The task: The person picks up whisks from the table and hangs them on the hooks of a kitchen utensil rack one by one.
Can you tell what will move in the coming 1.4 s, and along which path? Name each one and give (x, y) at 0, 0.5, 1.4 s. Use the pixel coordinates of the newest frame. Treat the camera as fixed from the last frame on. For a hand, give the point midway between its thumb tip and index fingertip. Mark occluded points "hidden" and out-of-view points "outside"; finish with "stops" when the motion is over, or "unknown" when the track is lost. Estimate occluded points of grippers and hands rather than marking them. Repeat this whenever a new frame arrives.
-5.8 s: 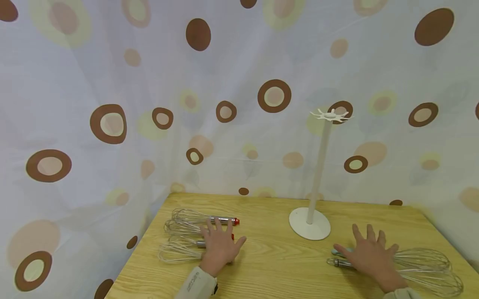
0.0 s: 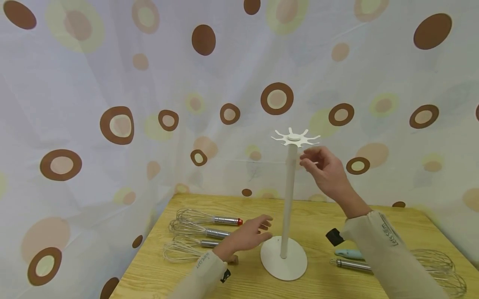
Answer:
left hand: (277, 224) (238, 242) (233, 252)
right hand: (306, 157) (318, 136) (317, 141)

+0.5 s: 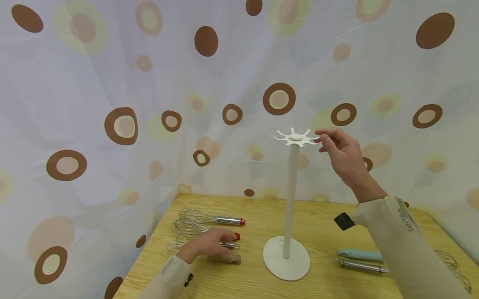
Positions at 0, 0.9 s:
left hand: (240, 241) (236, 252)

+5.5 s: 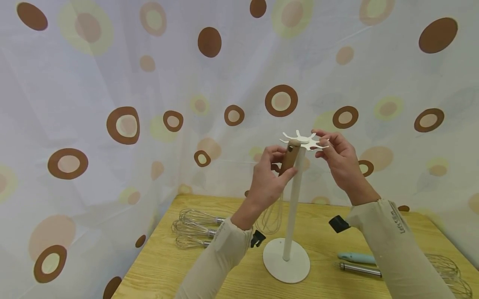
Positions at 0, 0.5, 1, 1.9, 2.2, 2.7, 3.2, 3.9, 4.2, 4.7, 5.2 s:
wooden-handled whisk: (282, 184) (286, 184) (299, 191) stops
small steel whisk: (205, 243) (205, 243) (205, 243) (205, 243) (205, 243) (207, 246) (208, 245) (234, 229) (254, 211) (271, 190) (277, 183)
left hand: (296, 159) (296, 161) (272, 186) (240, 230) (236, 237) (232, 244) (238, 241) (258, 220) (270, 199) (283, 172) (288, 164)
right hand: (322, 142) (322, 143) (323, 141) (327, 142) (328, 141) (328, 141) (329, 142) (328, 142) (328, 142) (327, 141) (334, 143)

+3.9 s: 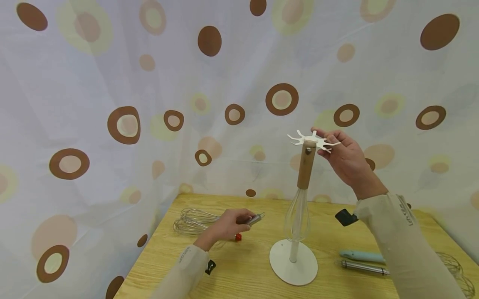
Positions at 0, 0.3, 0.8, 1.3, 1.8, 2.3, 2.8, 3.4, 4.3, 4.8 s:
small steel whisk: (236, 228) (255, 210) (273, 189) (278, 182) (279, 182) (283, 181) (293, 182) (302, 185) stops
left hand: (260, 219) (271, 197) (284, 171) (289, 163) (291, 162) (295, 163) (297, 173) (266, 208) (240, 230) (238, 233)

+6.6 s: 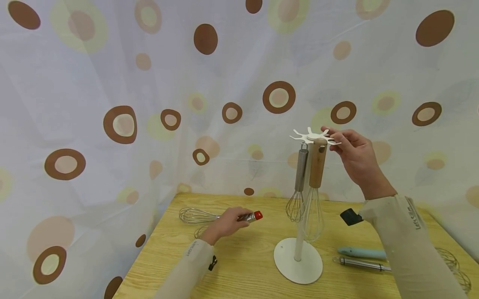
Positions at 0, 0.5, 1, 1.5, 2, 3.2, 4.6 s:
steel whisk with red tip: (228, 225) (246, 219) (260, 205) (270, 192) (272, 180) (278, 174) (289, 179)
left hand: (257, 215) (266, 203) (274, 184) (282, 171) (284, 159) (296, 152) (297, 160)

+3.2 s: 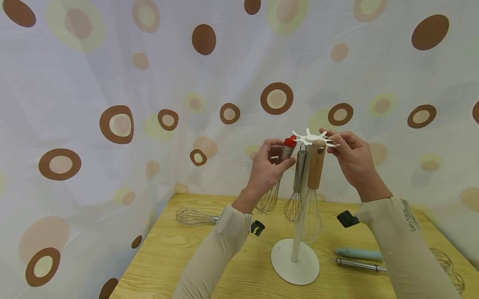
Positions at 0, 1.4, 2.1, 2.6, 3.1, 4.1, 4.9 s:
steel whisk with red tip: (276, 175) (287, 180) (291, 183) stops
left hand: (294, 153) (295, 161) (282, 173) (252, 199) (242, 212) (237, 218) (245, 214)

